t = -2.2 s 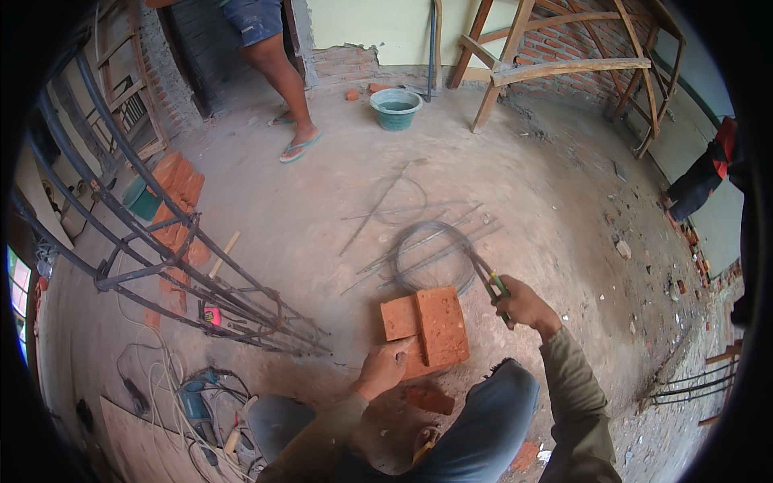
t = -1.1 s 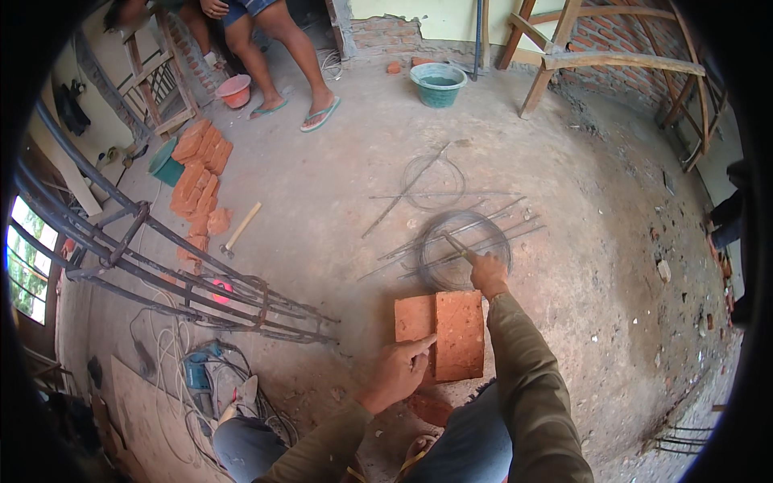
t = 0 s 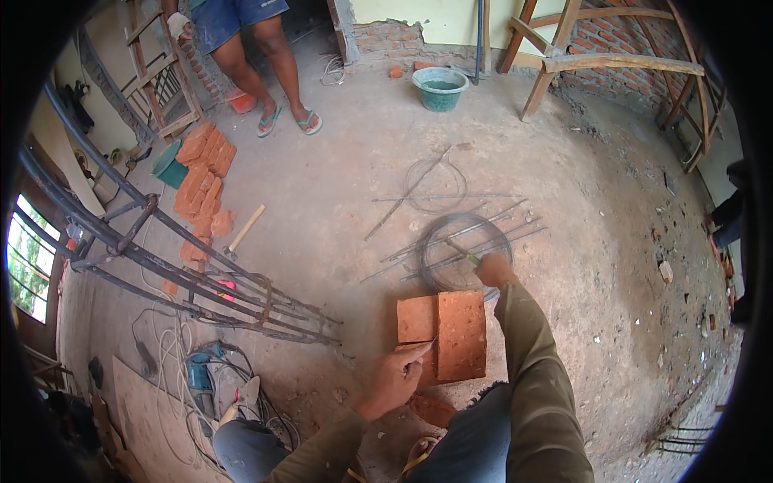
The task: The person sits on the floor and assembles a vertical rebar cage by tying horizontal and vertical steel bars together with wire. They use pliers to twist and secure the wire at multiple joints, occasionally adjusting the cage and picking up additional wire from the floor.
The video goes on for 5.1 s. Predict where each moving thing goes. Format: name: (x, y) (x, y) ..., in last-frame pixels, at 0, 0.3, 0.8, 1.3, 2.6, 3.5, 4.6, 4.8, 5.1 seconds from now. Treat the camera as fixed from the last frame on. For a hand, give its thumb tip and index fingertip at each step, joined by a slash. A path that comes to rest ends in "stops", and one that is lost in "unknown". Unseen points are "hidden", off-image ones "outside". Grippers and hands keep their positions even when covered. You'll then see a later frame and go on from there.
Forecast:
pliers with green and yellow handles: (467, 255) (478, 266) (518, 352) hidden (475, 389) stops
length of thin tie wire: (420, 347) (417, 347) (399, 360) (434, 412) (387, 397) (379, 390) (297, 393) (301, 392) (288, 399)
left hand: (419, 361)/(429, 344) (409, 357)/(418, 343) (402, 368)/(407, 356) (416, 430)/(423, 417) (382, 383)/(383, 383) (369, 402)/(369, 374) (286, 369)/(300, 367) (285, 372)/(301, 366) (255, 369)/(265, 362)
right hand: (484, 265)/(486, 263) (496, 279)/(497, 276) (529, 352)/(532, 336) (480, 361)/(493, 346) (618, 362)/(615, 358) (383, 376)/(378, 380) (310, 424)/(310, 420) (313, 422)/(310, 419) (317, 437)/(315, 431)

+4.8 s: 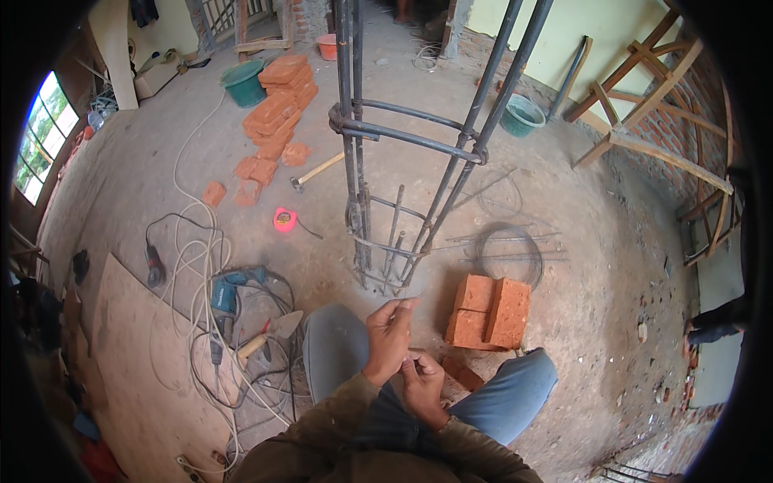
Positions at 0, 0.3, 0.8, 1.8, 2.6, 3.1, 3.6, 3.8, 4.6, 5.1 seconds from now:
length of thin tie wire: (406, 326) (390, 332) (374, 335) (359, 348) (340, 339) (362, 332) (359, 341) (390, 323) (358, 341) (390, 344)
left hand: (407, 304)/(417, 302) (376, 297)/(383, 292) (283, 274)/(283, 282) (279, 268)/(287, 267) (271, 265)/(275, 263) (273, 263)/(280, 276) (277, 262)/(284, 275) (282, 264)/(287, 279) (288, 274)/(295, 289) (290, 285)/(305, 308)
right hand: (402, 357)/(397, 355) (399, 372)/(395, 367) (457, 359)/(454, 366) (427, 399)/(419, 395) (401, 405)/(395, 402) (427, 385)/(419, 391) (418, 389)/(419, 391) (453, 357)/(445, 361) (413, 386)/(408, 384) (439, 370)/(430, 367)

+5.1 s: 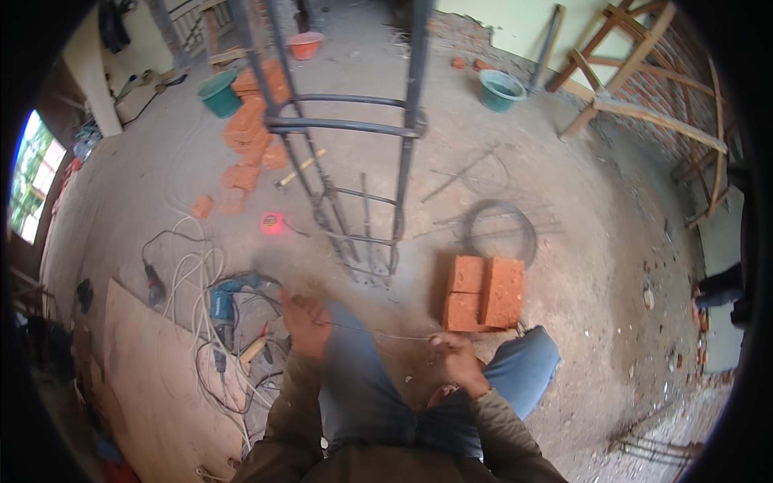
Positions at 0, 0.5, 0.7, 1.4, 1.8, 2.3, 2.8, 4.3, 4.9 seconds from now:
length of thin tie wire: (380, 334) (321, 319) (383, 332) (370, 280) (370, 276) (373, 285) (374, 287) (383, 301) (381, 301)
left hand: (276, 286)/(293, 307) (301, 299)/(314, 299) (364, 309)/(366, 306) (362, 283)/(362, 276) (367, 279)/(368, 275) (369, 286)/(371, 280) (373, 292)/(376, 288) (385, 301)/(381, 296) (387, 305)/(384, 299)
right hand: (434, 357)/(424, 355) (503, 331)/(507, 311) (441, 330)/(438, 314) (376, 273)/(377, 260) (376, 269)/(373, 263) (377, 284)/(376, 278) (371, 286)/(371, 282) (511, 335)/(515, 330) (512, 336)/(518, 332)

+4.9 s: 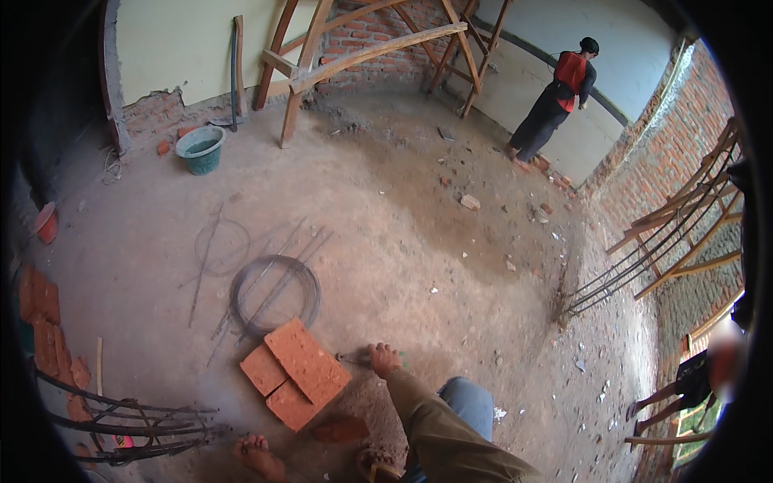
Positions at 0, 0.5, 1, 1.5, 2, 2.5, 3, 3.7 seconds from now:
pliers with green and yellow handles: (368, 357) (374, 344) (259, 467) outside outside outside (235, 482) outside
length of thin tie wire: (239, 440) (246, 436) (247, 436) (244, 447) (237, 449) (234, 453) (223, 445) (224, 443)
left hand: (246, 440)/(240, 436) (250, 435)/(243, 432) (264, 433)/(260, 430) (285, 450)/(283, 447) (271, 467)/(273, 461) (264, 478)/(273, 471) (228, 438)/(237, 442) (228, 441)/(242, 444)
right hand: (371, 360)/(373, 351) (367, 344)/(371, 341) (301, 465)/(291, 461) outside/(251, 470) outside/(244, 474) (250, 476)/(247, 476) outside/(276, 475) (257, 480)/outside

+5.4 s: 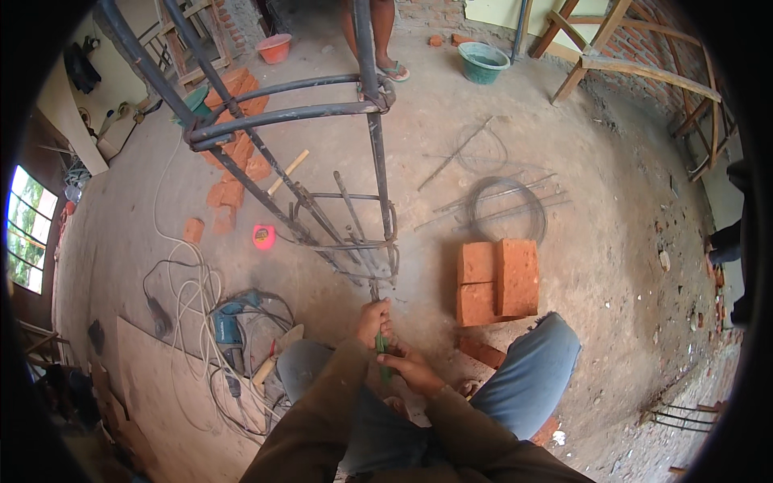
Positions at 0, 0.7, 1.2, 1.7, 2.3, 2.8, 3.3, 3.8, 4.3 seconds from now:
pliers with green and yellow handles: (380, 334) (380, 327) (401, 335) (408, 335) (408, 350) (408, 338) (411, 338) (408, 341) (409, 348)
length of thin tie wire: (376, 298) (371, 305) (374, 312) (388, 325) (381, 315) (374, 322) (377, 327) (383, 329) (377, 311)
left hand: (386, 299)/(388, 309) (382, 303)/(380, 315) (372, 310)/(376, 310) (368, 306)/(377, 299) (350, 294)/(353, 309) (345, 297)/(348, 309) (343, 302)/(351, 313) (353, 298)/(356, 311) (352, 292)/(354, 305)
right hand: (381, 351)/(378, 354) (381, 354)/(377, 349) (407, 359)/(399, 341) (401, 344)/(398, 345) (408, 336)/(405, 340) (398, 343)/(395, 342) (397, 345)/(394, 341) (396, 341)/(389, 342) (403, 328)/(394, 333)

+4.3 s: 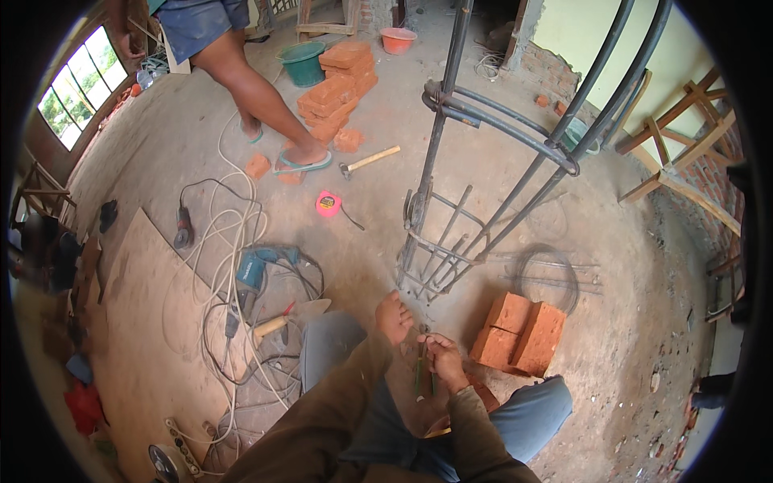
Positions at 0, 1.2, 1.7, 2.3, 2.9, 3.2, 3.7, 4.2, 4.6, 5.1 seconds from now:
pliers with green and yellow handles: (424, 362) (422, 346) (426, 324) (426, 330) (425, 336) (424, 338) (428, 347) (424, 341) (421, 323) (418, 323)
length of thin tie wire: (412, 318) (404, 282) (409, 291) (404, 292) (398, 294) (396, 295) (412, 280) (408, 279) (406, 286) (401, 283)
left hand: (396, 291)/(393, 304) (387, 278)/(391, 267) (393, 275)/(394, 276) (400, 274)/(395, 276) (402, 284)/(397, 284) (402, 285)/(401, 286) (410, 283)/(402, 283) (407, 281)/(401, 282) (402, 286)/(401, 280) (397, 289)/(398, 276)
right hand: (428, 342)/(418, 343) (427, 303)/(424, 297) (418, 307)/(417, 301) (407, 318)/(403, 311) (400, 316)/(398, 306) (393, 314)/(391, 302) (430, 358)/(437, 346) (415, 353)/(421, 340) (416, 339)/(414, 325) (412, 344)/(411, 324)

